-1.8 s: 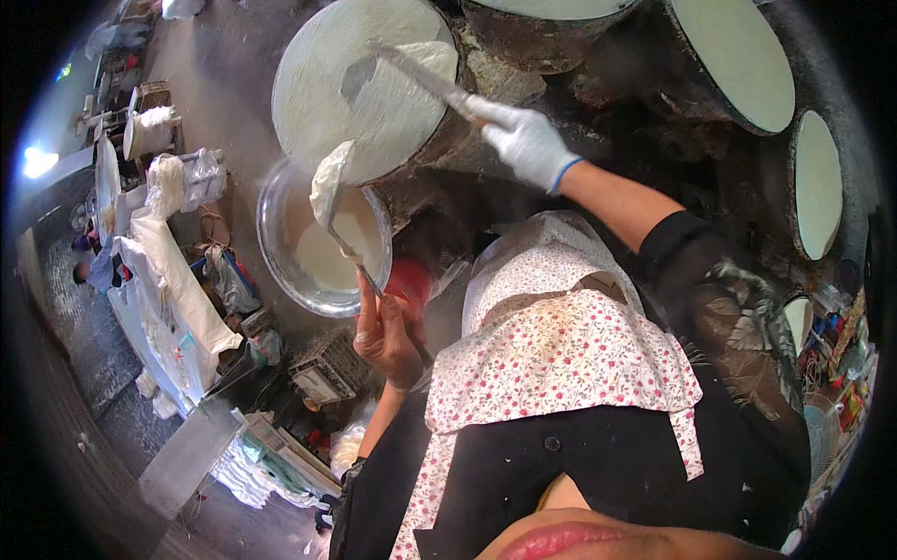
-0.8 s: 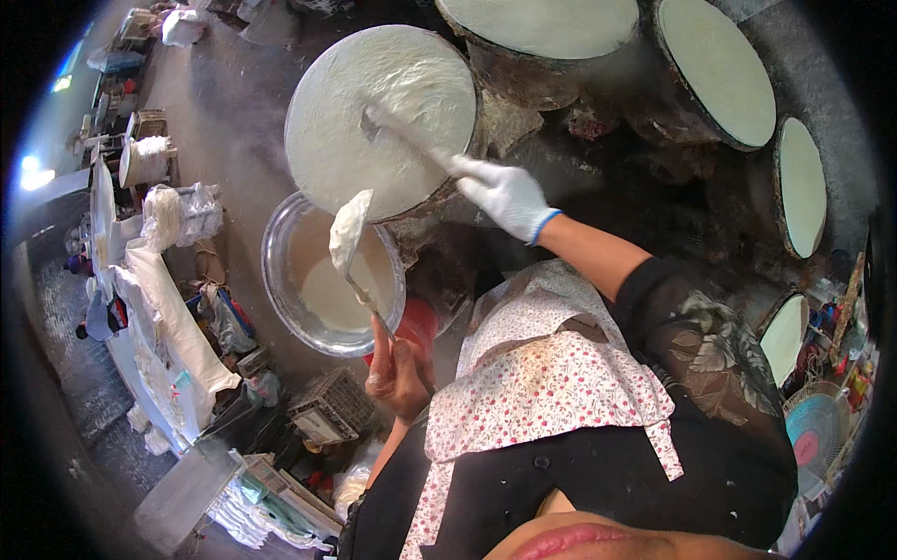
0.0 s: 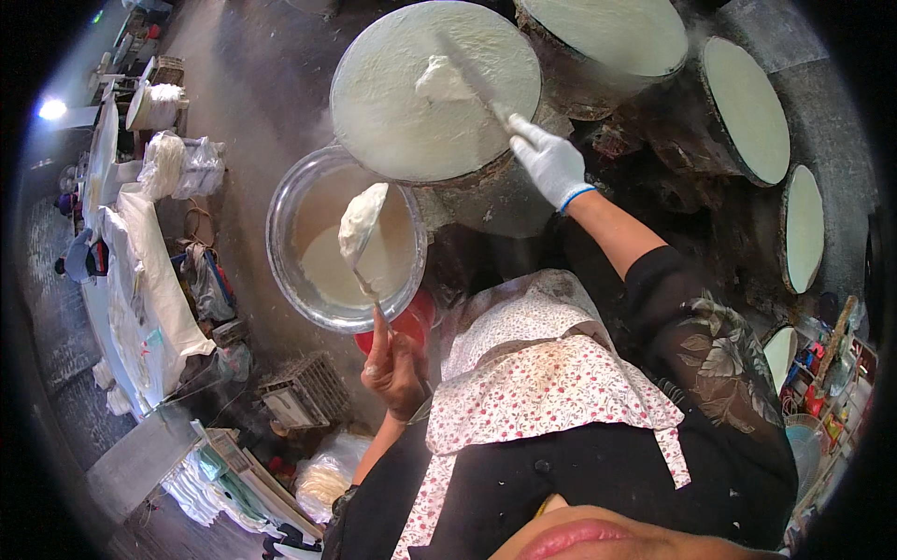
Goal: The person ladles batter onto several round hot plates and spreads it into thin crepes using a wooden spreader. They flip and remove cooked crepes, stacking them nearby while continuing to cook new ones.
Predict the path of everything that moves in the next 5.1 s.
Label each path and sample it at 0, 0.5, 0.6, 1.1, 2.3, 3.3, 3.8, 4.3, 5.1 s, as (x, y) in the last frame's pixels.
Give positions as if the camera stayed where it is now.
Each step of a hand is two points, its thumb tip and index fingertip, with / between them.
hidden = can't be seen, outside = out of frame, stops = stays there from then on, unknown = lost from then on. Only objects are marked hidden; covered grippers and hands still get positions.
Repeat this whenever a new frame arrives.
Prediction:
metal ladle with wooden handle: (369, 290) (362, 167) (377, 152) (426, 182) (382, 217) (700, 208) (759, 304) (769, 292) (763, 286)
long flat spreader with wooden handle: (476, 84) (467, 126) (496, 97) (450, 127) (478, 48) (716, 304) (784, 343) (787, 357) (711, 480)
thin round crepe with browned spots: (778, 357) (778, 357) (778, 357) (778, 357) (778, 357) (778, 357) (778, 357) (757, 340) (709, 421)
left hand: (402, 339)/(374, 308) (368, 184)/(352, 157) (376, 154)/(366, 135) (413, 169)/(416, 178) (363, 223)/(365, 247) (692, 190)/(690, 205) (759, 292)/(764, 308) (772, 292)/(768, 293) (767, 270)/(770, 286)
right hand: (509, 148)/(508, 126) (523, 173)/(516, 152) (542, 168)/(539, 144) (510, 173)/(502, 154) (514, 110)/(506, 85) (669, 337)/(681, 323) (752, 372)/(758, 364) (777, 377)/(783, 377) (710, 471)/(707, 472)

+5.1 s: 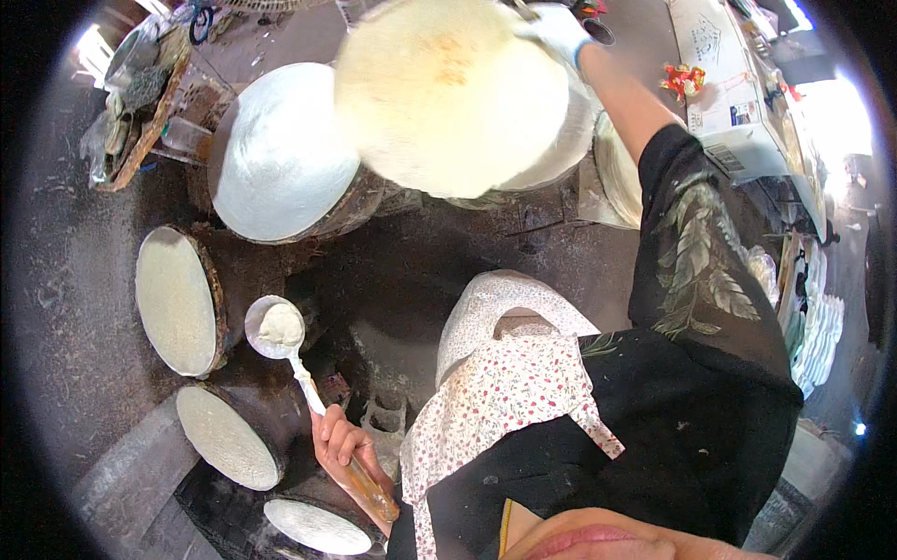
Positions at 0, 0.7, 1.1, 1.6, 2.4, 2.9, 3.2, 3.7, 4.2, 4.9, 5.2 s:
metal ladle with wooden handle: (311, 393) (403, 371) (433, 389) (453, 404) (533, 432) (533, 494) (558, 499) (553, 469) (571, 510) (558, 471) (571, 518)
long flat spreader with wooden handle: (516, 7) (511, 11) (538, 5) (563, 77) (584, 180) (472, 477) (542, 502) (543, 482) (559, 522) (547, 475) (559, 513)
thin round crepe with browned spots: (451, 95) (465, 116) (471, 95) (662, 87) (629, 141) stops
left hand: (306, 416)/(317, 430) (399, 399)/(418, 403) (429, 416)/(450, 418) (443, 426)/(460, 427) (530, 452)/(548, 455) (546, 503)/(525, 499) (557, 500)/(550, 505) (551, 471)/(553, 470) (571, 512)/(578, 510) (553, 475)/(561, 472) (572, 520)/(579, 518)
right hand: (508, 27)/(511, 23) (533, 43)/(531, 36) (540, 31)/(537, 34) (722, 19)/(718, 17) (636, 195)/(634, 175) (547, 426)/(517, 442) (557, 481)/(544, 482) (549, 470)/(542, 468) (567, 503)/(557, 504) (555, 462)/(545, 461) (570, 494)/(557, 498)

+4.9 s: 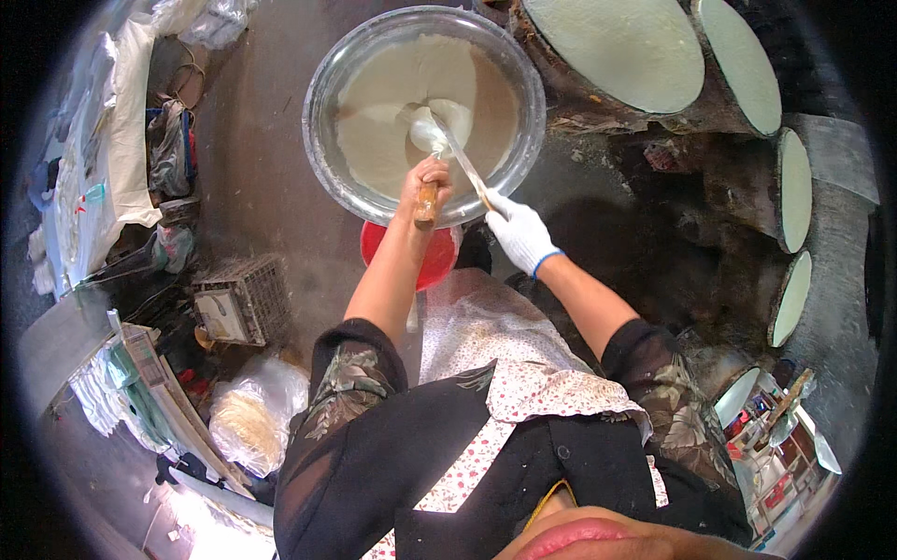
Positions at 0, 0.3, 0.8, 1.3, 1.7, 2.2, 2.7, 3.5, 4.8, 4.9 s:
metal ladle with wooden handle: (430, 165) (453, 148) (426, 170) (397, 98) (777, 219) (732, 446) (645, 460) (690, 461) (720, 421) (719, 422)
long flat spreader with wooden handle: (464, 161) (488, 150) (525, 115) (645, 88) (767, 307) (642, 488) (607, 472) (621, 468) (629, 475) (635, 470)
left hand: (433, 153)/(422, 165) (439, 138)/(428, 158) (407, 143)/(394, 181) (388, 86)/(376, 128) (777, 206)/(774, 221) (736, 440)/(740, 436) (645, 458)/(640, 466) (693, 452)/(689, 462) (726, 413)/(720, 419) (725, 414)/(720, 419)
right hand: (490, 212)/(488, 191) (521, 236)/(520, 196) (572, 268)/(584, 208) (641, 246)/(654, 198) (710, 353)/(727, 341) (626, 475)/(626, 476) (615, 450)/(603, 455) (636, 447)/(623, 453) (636, 457)/(628, 463) (639, 456)/(632, 461)

